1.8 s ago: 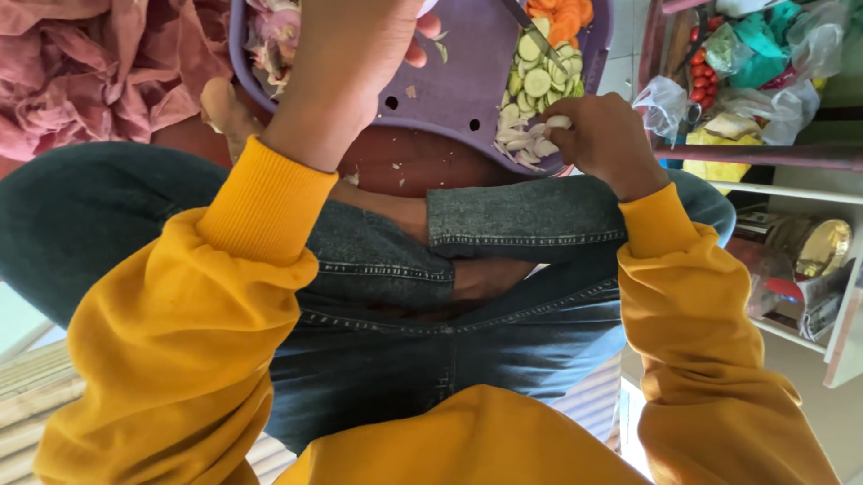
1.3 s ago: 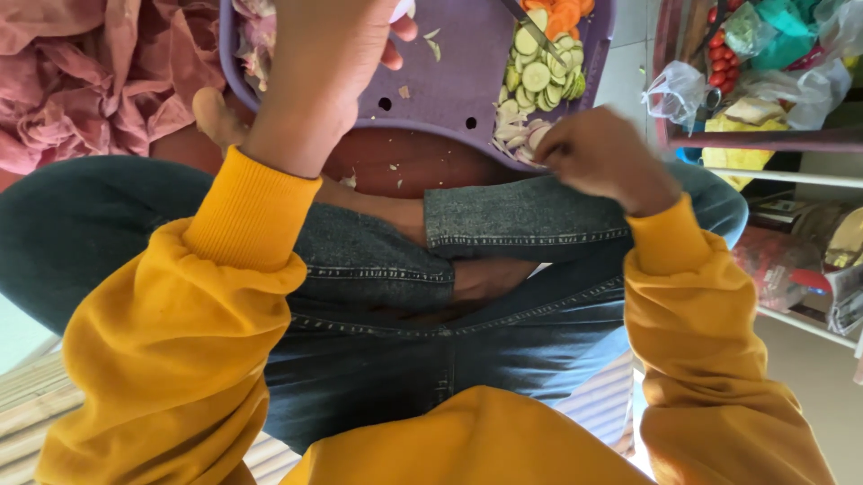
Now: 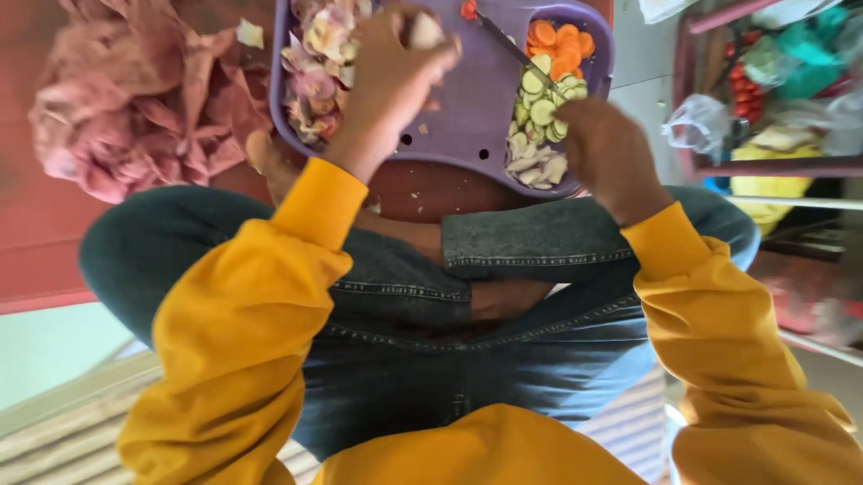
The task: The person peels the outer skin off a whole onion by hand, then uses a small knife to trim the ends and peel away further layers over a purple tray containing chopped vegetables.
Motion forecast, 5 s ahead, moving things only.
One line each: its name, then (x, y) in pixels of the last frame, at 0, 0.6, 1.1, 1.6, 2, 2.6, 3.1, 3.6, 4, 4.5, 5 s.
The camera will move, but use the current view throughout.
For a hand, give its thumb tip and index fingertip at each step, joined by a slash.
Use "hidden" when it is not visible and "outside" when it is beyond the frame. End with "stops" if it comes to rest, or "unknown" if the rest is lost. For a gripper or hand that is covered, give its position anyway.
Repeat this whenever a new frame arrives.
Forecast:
small knife: (515, 51) (532, 72) (508, 95) (515, 86) (507, 88) (506, 75) (501, 78) (501, 77) (502, 76) (497, 65) hidden
peeled onion half: (425, 31) (464, 81) (470, 91) (471, 90) (473, 86) (471, 89) (471, 86) (471, 89) (470, 87) (468, 75) (469, 89)
left hand: (453, 47)/(441, 34) (459, 91)/(455, 64) (469, 98)/(470, 76) (470, 103)/(472, 71) (475, 94)/(472, 70) (474, 108)/(462, 82) (476, 104)/(469, 77) (473, 107)/(467, 82) (474, 106)/(468, 78) (472, 92)/(468, 70) (458, 101)/(457, 83)
right hand: (572, 136)/(560, 117) (540, 115)/(546, 117) (513, 146)/(519, 143) (514, 137)/(524, 145) (505, 145)/(515, 152) (509, 134)/(515, 140) (506, 129)/(510, 138) (502, 127)/(506, 137) (500, 131)/(505, 140) (496, 121)/(504, 136) (497, 130)/(501, 138)

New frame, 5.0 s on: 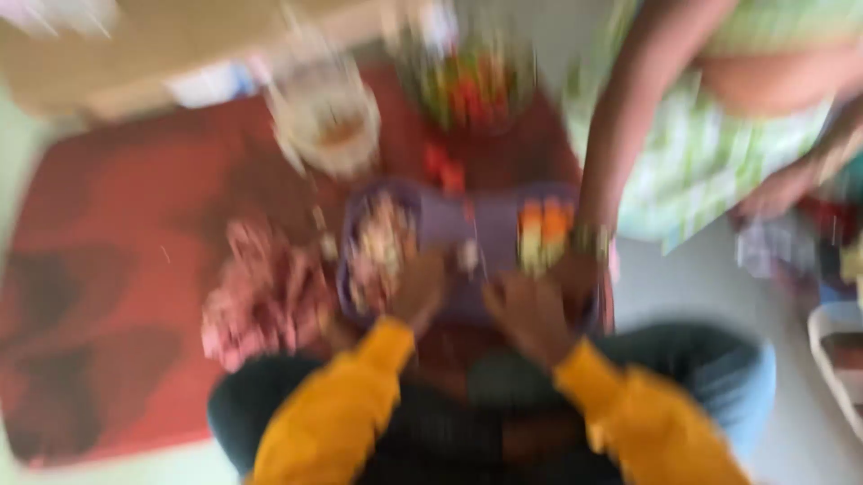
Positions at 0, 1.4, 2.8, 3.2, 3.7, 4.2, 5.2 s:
small knife: hidden (483, 250) (468, 260) (469, 250) (476, 247) (473, 240) (461, 249)

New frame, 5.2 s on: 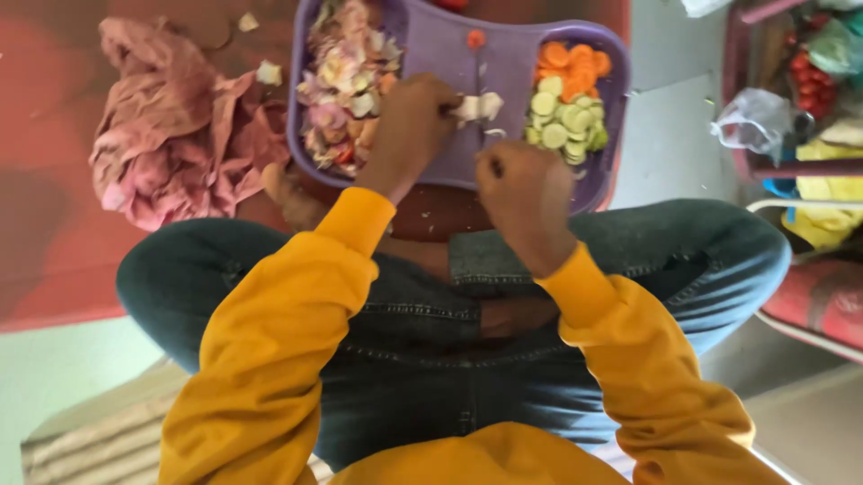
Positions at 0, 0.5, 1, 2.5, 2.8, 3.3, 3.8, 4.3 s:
small knife: (480, 108) (485, 107) (481, 111) (476, 101) (474, 104) (472, 106) (548, 76) (518, 81)
peeled onion half: (475, 108) (481, 104) (480, 104) (491, 103) (490, 109) stops
left hand: (464, 111)/(460, 101) (456, 120)/(463, 109) (461, 109)/(469, 86) (455, 95)/(460, 80) (452, 94)/(455, 84) (455, 88)/(453, 82) (458, 113)/(485, 74) (466, 138)/(492, 82)
right hand: (482, 156)/(492, 167) (481, 157)/(491, 169) (474, 162)/(484, 169) (459, 157)/(467, 164) (457, 162)/(467, 169) (451, 168)/(458, 174) (592, 116)/(598, 121) (507, 145)/(522, 125)

